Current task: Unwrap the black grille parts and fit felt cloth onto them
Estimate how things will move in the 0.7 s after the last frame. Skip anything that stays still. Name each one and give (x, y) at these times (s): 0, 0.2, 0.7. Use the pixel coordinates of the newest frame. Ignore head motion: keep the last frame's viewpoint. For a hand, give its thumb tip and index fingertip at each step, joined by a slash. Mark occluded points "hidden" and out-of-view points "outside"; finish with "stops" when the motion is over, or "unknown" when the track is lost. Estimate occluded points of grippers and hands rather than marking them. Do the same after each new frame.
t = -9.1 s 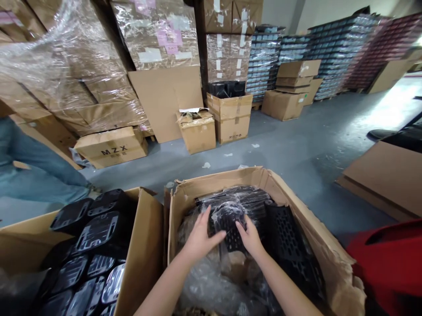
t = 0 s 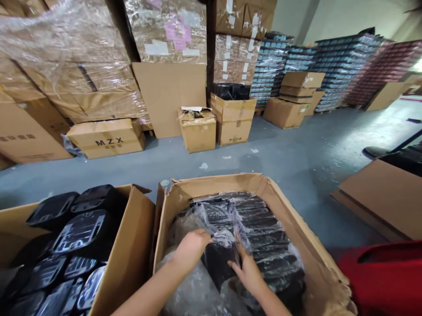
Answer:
black grille part in clear wrap: (222, 262) (223, 274) (227, 288)
left hand: (212, 240)/(210, 251) (210, 250)/(213, 255) (228, 254)/(228, 262)
right hand: (231, 263)/(230, 246) (231, 278)/(227, 259) (228, 289)/(224, 268)

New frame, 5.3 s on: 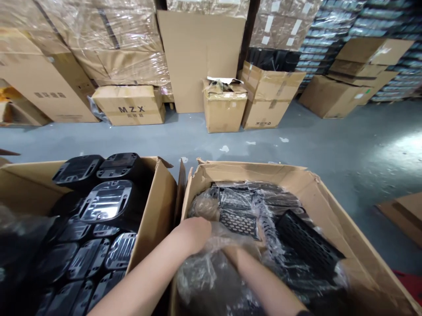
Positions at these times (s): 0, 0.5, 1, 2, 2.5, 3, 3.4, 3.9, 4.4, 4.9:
black perforated grille part: (237, 225) (237, 225) (237, 225) (231, 203) (230, 213) (226, 211) (254, 187) (251, 185) (243, 171) (233, 166)
black grille part in clear wrap: hidden hidden hidden hidden hidden hidden (256, 197) (255, 202) (253, 197) (244, 192)
bunch of clear plastic bags: (212, 272) (218, 268) (219, 263) (225, 247) (226, 248) (224, 249) stops
left hand: (201, 235)/(202, 240) (196, 231)/(199, 234) (198, 241)/(203, 242) (203, 245)/(208, 245) (202, 247)/(209, 243) (219, 258)/(212, 249) (231, 212)/(224, 194) (220, 190)/(221, 200) (219, 190)/(216, 179) (206, 180)/(207, 182)

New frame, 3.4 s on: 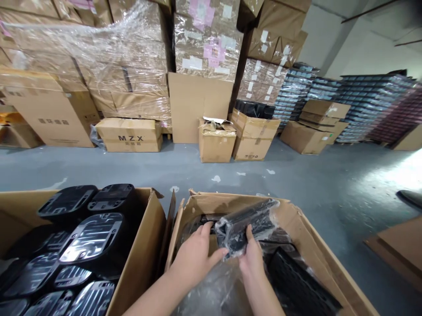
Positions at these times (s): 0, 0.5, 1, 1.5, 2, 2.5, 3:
black perforated grille part: (245, 221) (242, 219) (234, 205) (225, 199) (231, 221) (236, 240) (236, 240)
black grille part in clear wrap: (247, 232) (245, 237) (244, 232) (236, 226) (237, 233) (218, 252) (200, 255)
left hand: (222, 249)/(216, 228) (213, 224)/(213, 234) (212, 223)/(210, 213) (201, 213)/(201, 215) (208, 223)/(205, 232) (214, 236)/(214, 242) (199, 205)/(196, 212)
right hand: (249, 226)/(243, 225) (260, 227)/(252, 222) (247, 233)/(257, 223) (253, 235)/(256, 230) (251, 239)/(253, 235) (243, 258)/(242, 258) (247, 256)/(246, 255)

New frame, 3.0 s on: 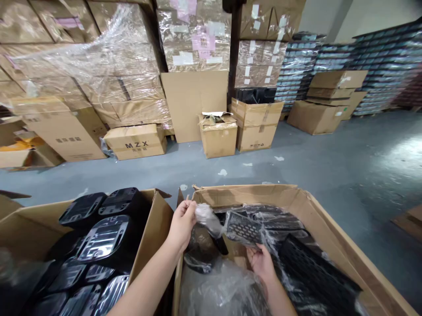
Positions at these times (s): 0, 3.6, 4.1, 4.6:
black perforated grille part: (244, 228) (235, 236) (324, 256) (315, 258)
black grille part in clear wrap: (201, 248) hidden (212, 262) (226, 238)
right hand: (256, 244)/(255, 244) (247, 220)/(245, 216) (300, 233)/(296, 220) (249, 232)/(242, 231)

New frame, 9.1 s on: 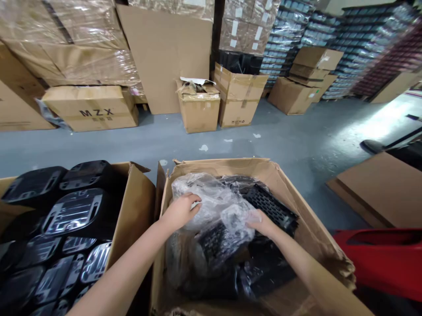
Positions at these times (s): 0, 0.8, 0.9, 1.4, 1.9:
black perforated grille part: (221, 241) (215, 234) (215, 234) (215, 234) (220, 230)
clear plastic bag: (237, 225) (237, 222) (237, 222) (229, 229) (243, 225)
left hand: (200, 203)/(201, 202) (194, 227)/(193, 225) (192, 226)/(191, 224) (197, 230)/(198, 225) (223, 252)/(219, 259)
right hand: (248, 222)/(246, 220) (208, 269)/(203, 262) (208, 259)/(208, 263) (240, 225)/(235, 227) (275, 196)/(271, 198)

